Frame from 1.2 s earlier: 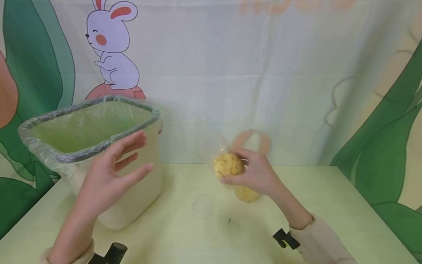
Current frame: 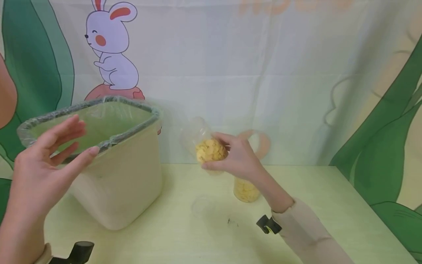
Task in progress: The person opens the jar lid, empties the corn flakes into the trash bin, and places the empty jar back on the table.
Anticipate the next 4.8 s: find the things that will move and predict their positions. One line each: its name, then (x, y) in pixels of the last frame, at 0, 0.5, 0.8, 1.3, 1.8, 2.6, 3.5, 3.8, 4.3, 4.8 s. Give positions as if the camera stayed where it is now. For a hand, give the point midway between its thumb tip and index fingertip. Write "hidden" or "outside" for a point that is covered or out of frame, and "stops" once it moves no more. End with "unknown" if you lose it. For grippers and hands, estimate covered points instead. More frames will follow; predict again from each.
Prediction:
clear plastic jar: (204, 144) (200, 138) (194, 133) (188, 127) (184, 122) (170, 113) (157, 108) (153, 107) (147, 106) (142, 105)
left hand: (99, 134) (73, 131) (61, 132) (51, 134) (50, 140) (59, 140) (58, 143) stops
right hand: (208, 148) (204, 141) (199, 138) (193, 132) (191, 127) (179, 120) (169, 115) (166, 113) stops

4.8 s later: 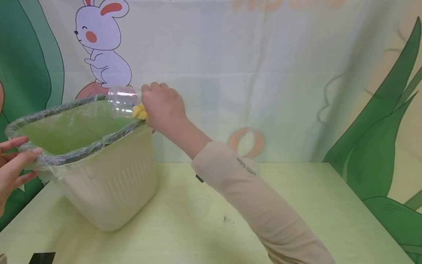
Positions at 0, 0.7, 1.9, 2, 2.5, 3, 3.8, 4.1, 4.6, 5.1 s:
clear plastic jar: (134, 103) (128, 104) (123, 107) (122, 107) (121, 107) (120, 109) (119, 110) stops
right hand: (156, 111) (152, 105) (143, 99) (144, 99) (143, 100) (140, 101) (134, 99) (132, 99) (129, 99) (124, 101)

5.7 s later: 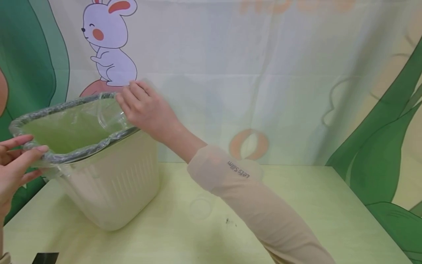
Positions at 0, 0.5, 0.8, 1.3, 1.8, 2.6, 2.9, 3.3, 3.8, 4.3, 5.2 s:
clear plastic jar: (125, 108) (128, 93) (129, 100) (133, 103) (143, 104) (156, 106) (156, 108) (159, 110) (165, 111) (177, 118) (196, 137)
right hand: (133, 98) (144, 84) (140, 90) (149, 95) (161, 96) (170, 110) (170, 112) (171, 116) (177, 116) (187, 122) (201, 142)

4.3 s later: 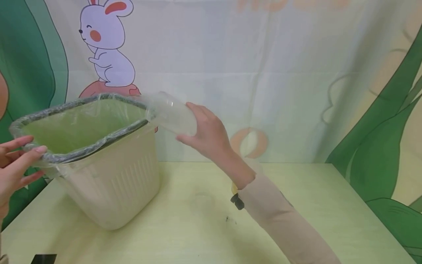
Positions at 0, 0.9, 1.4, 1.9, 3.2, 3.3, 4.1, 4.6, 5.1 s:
clear plastic jar: (175, 117) (194, 135) (201, 146) (205, 156) (210, 168) (209, 170) stops
right hand: (185, 121) (200, 140) (204, 150) (207, 158) (212, 168) (212, 169) (211, 169) stops

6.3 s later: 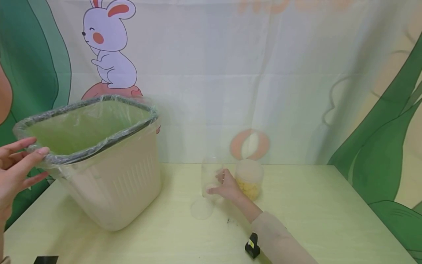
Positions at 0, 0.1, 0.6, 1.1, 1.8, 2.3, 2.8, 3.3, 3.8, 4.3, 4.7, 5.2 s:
left hand: (55, 145) (55, 145) (54, 145) (52, 143) (47, 154) (47, 163) (51, 174) (74, 181) (106, 184) (135, 187) (156, 189) (178, 193)
right hand: (212, 178) (212, 179) (212, 179) (213, 178) (216, 178) (218, 179) (220, 184) (223, 187) (227, 191) (233, 195) (239, 196) (247, 196)

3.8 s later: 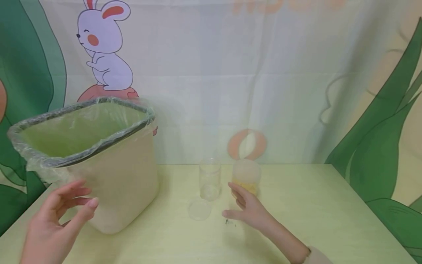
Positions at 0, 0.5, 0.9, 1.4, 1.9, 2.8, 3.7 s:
left hand: (103, 186) (131, 188) (153, 190) (175, 194) (191, 196) (213, 201) (229, 198)
right hand: (225, 191) (231, 195) (237, 196) (245, 196) (250, 196) (256, 193) (256, 187)

